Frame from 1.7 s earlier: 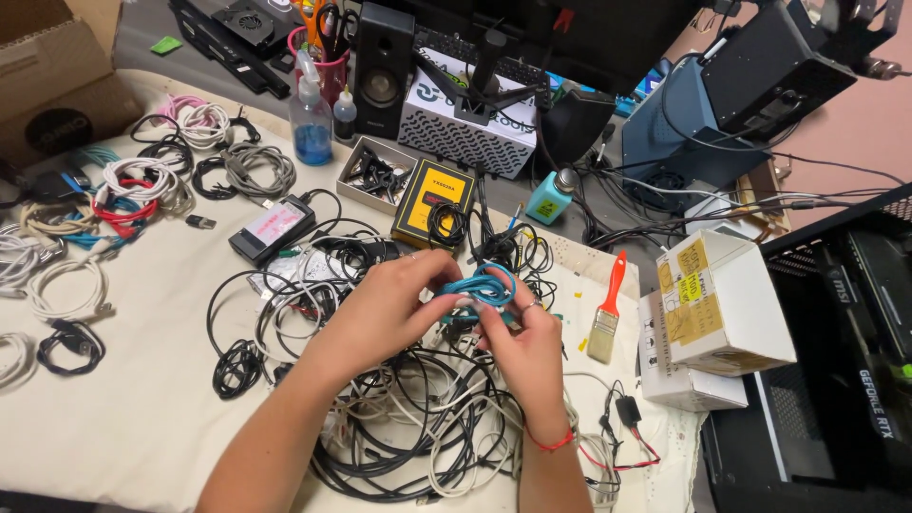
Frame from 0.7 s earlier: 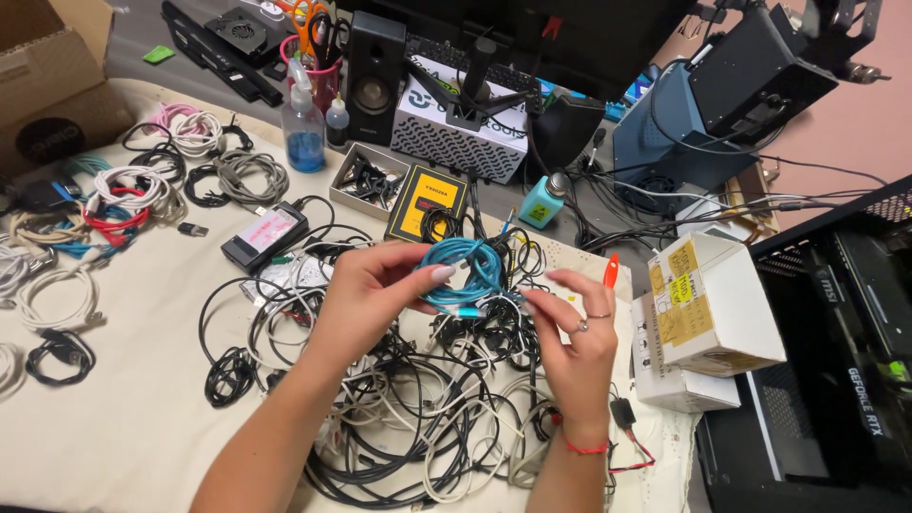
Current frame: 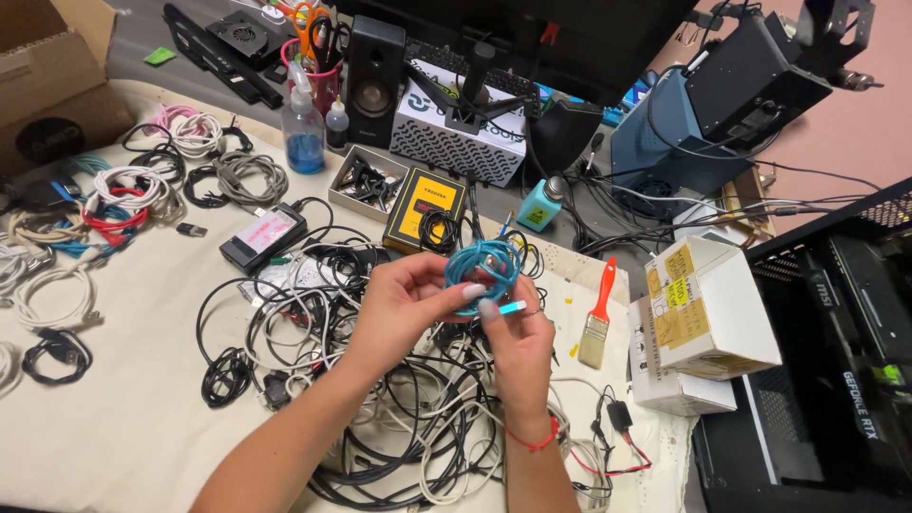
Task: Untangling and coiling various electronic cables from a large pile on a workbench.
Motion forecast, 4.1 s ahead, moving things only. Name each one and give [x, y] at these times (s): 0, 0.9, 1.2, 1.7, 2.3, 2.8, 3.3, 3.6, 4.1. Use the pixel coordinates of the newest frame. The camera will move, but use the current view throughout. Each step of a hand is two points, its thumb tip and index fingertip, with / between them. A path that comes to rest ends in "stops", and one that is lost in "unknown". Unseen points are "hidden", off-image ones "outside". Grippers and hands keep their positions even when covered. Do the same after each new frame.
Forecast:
blue cable: [482, 274] [488, 274] [493, 279] [494, 285] [484, 285] [470, 297] [451, 297] [438, 315] [274, 366]
left hand: [477, 292]/[473, 274] [471, 275]/[467, 274] [473, 275]/[474, 274] [479, 284]/[474, 272] [473, 277]/[459, 259] [470, 301]/[482, 262] [461, 281]/[470, 256] [461, 289]/[459, 272] [344, 346]/[345, 321]
right hand: [482, 302]/[490, 264] [511, 304]/[518, 289] [520, 307]/[524, 293] [525, 307]/[521, 285] [520, 299]/[504, 287] [495, 301]/[486, 281] [479, 324]/[474, 282] [475, 337]/[471, 289] [394, 364]/[398, 312]

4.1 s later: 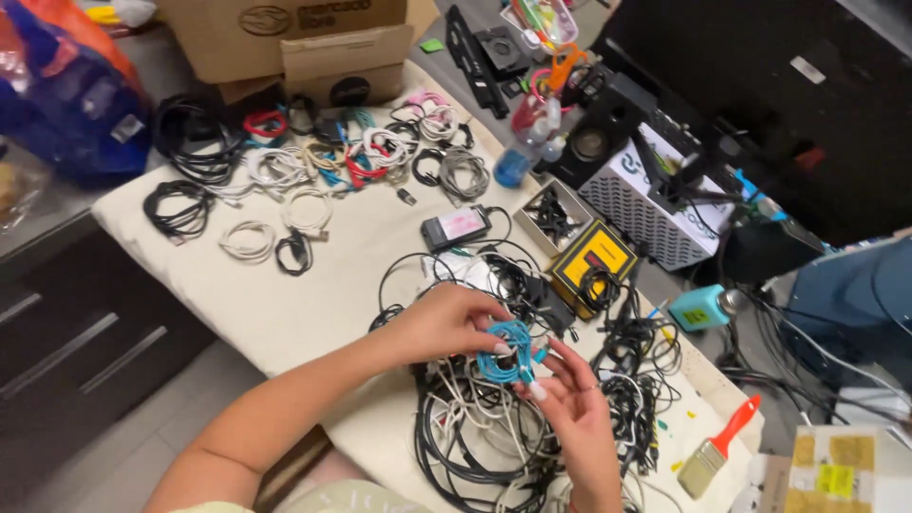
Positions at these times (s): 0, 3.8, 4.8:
blue cable: [507, 352] [312, 176] [312, 176]
off-white USB cable: hidden [550, 368] [651, 415]
left hand: [508, 349]/[511, 328] [552, 372]/[554, 363] [606, 328]/[562, 325]
right hand: [535, 384]/[549, 340] outside [706, 499]/[705, 505]

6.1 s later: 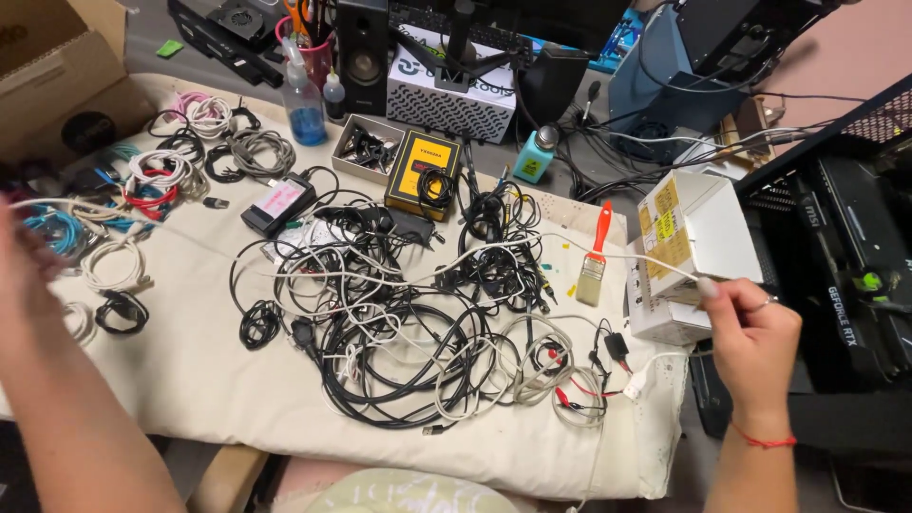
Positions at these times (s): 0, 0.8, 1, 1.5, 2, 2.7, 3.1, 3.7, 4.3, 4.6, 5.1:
off-white USB cable: [406, 279] [482, 253] [447, 195] [456, 242] [476, 283] [478, 293] [451, 267] [435, 219] [457, 245] [459, 235] [468, 262]
right hand: [709, 285]/[701, 306] [474, 260]/[465, 228] [469, 241]/[459, 257] [446, 293]/[464, 304] [507, 271]/[506, 281] [480, 306]/[499, 312] [477, 280]/[463, 299] [506, 290]/[502, 294] [477, 278]/[465, 263] [452, 294]/[462, 304] [515, 250]/[521, 254]

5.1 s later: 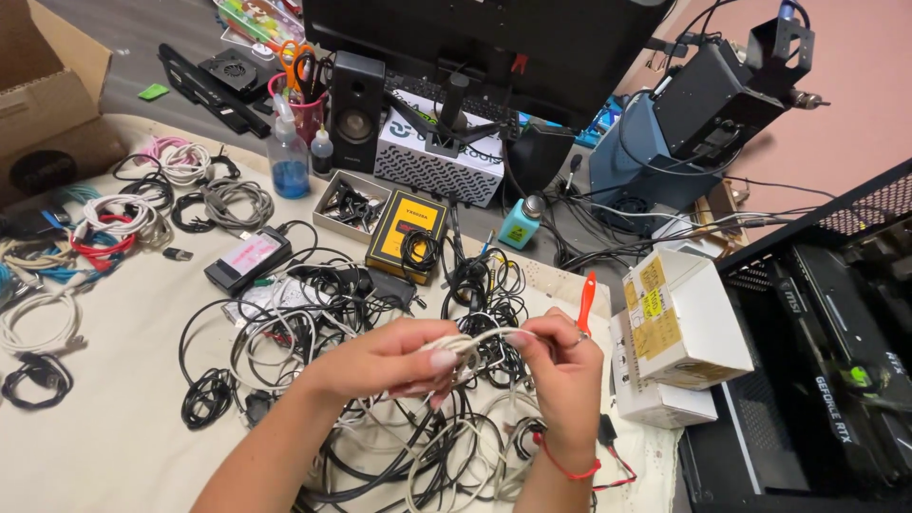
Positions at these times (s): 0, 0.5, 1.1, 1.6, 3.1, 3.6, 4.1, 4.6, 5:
off-white USB cable: [459, 351] [443, 314] [462, 327] [460, 335] [464, 316] [429, 276] [386, 266] [461, 294] [482, 317]
left hand: [451, 361]/[438, 375] [411, 303]/[431, 321] [436, 312]/[462, 339] [434, 312]/[449, 344] [451, 301]/[460, 326] [406, 263]/[419, 289] [358, 238]/[380, 265] [427, 292]/[440, 299] [456, 319]/[470, 308]
right hand: [508, 336]/[515, 340] [469, 352]/[463, 324] [500, 306]/[487, 302] [493, 319]/[494, 315] [437, 334]/[449, 305] [455, 346]/[445, 334] [522, 376]/[510, 367] [507, 310]/[502, 297] [508, 322]/[493, 307]

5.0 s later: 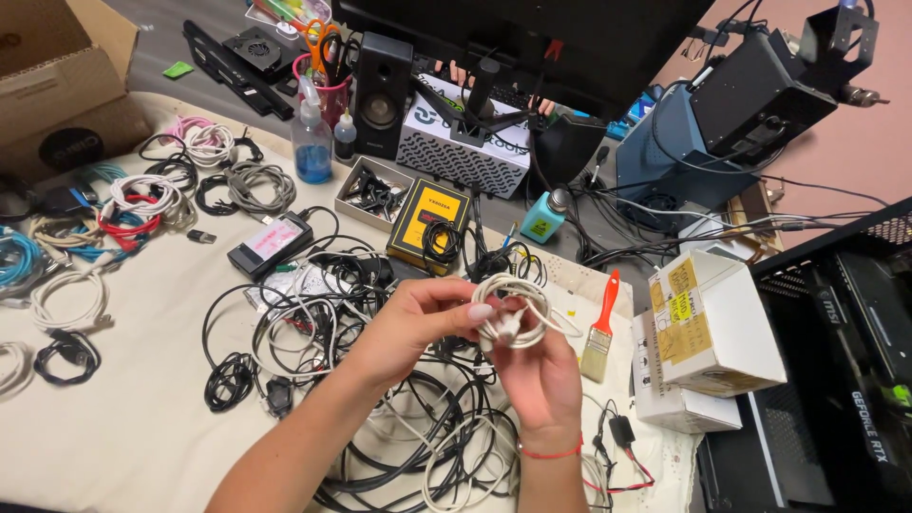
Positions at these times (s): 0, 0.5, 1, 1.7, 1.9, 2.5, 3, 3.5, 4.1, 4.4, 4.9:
off-white USB cable: [509, 311] [498, 289] [500, 311] [465, 296] [461, 289] [504, 293] [507, 301] [506, 305] [505, 307] [512, 309] [491, 324]
left hand: [484, 313]/[497, 302] [481, 298]/[481, 282] [476, 326]/[485, 285] [449, 286]/[451, 282] [443, 275]/[448, 270] [488, 315]/[465, 303] [495, 319]/[476, 295] [486, 307]/[488, 288] [483, 314]/[486, 318] [485, 319]/[487, 308] [475, 302]/[471, 312]
right hand: [533, 317]/[519, 301] [497, 321]/[490, 311] [489, 318]/[485, 300] [551, 339]/[552, 341] [551, 342]/[555, 341] [544, 298]/[545, 276] [511, 325]/[535, 294] [511, 322]/[515, 293] [522, 324]/[515, 303] [528, 324]/[527, 313] [514, 323]/[502, 352]

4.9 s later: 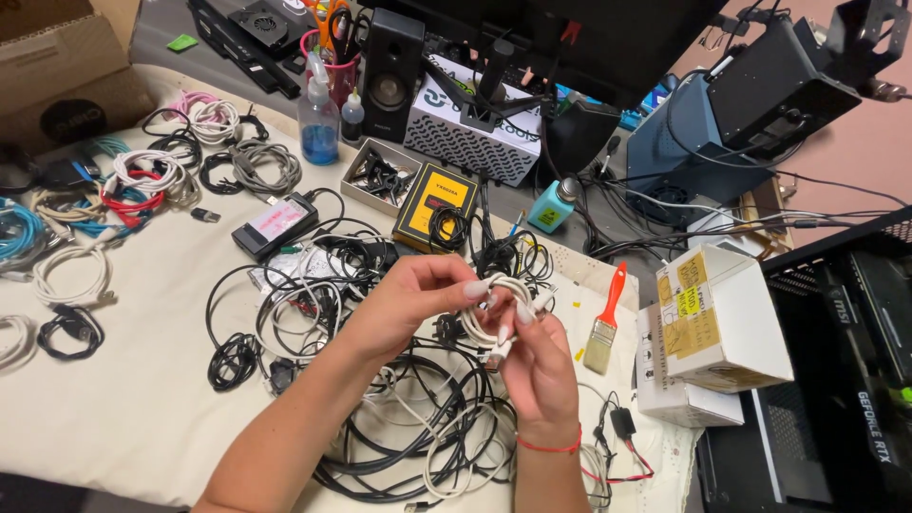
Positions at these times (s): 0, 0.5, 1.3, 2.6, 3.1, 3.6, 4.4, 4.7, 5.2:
off-white USB cable: [499, 311] [494, 300] [404, 273] [101, 243] stops
thin white cable: hidden hidden hidden [509, 314] [509, 314] [507, 306] [526, 363] [561, 330] [602, 338]
left hand: [482, 289]/[478, 298] [484, 286]/[480, 292] [398, 251]/[406, 238] [459, 286]/[459, 278] [515, 364]/[510, 350] [507, 308]/[496, 308] [528, 355]/[523, 354] [516, 341]/[495, 346] [468, 265]/[449, 285]
right hand: [520, 311]/[507, 340] [516, 304]/[498, 288] [550, 314]/[544, 291] [692, 419]/[674, 406] outside/[794, 510] outside [529, 362]/[527, 334] [600, 345]/[605, 342] [818, 421]/[803, 423]

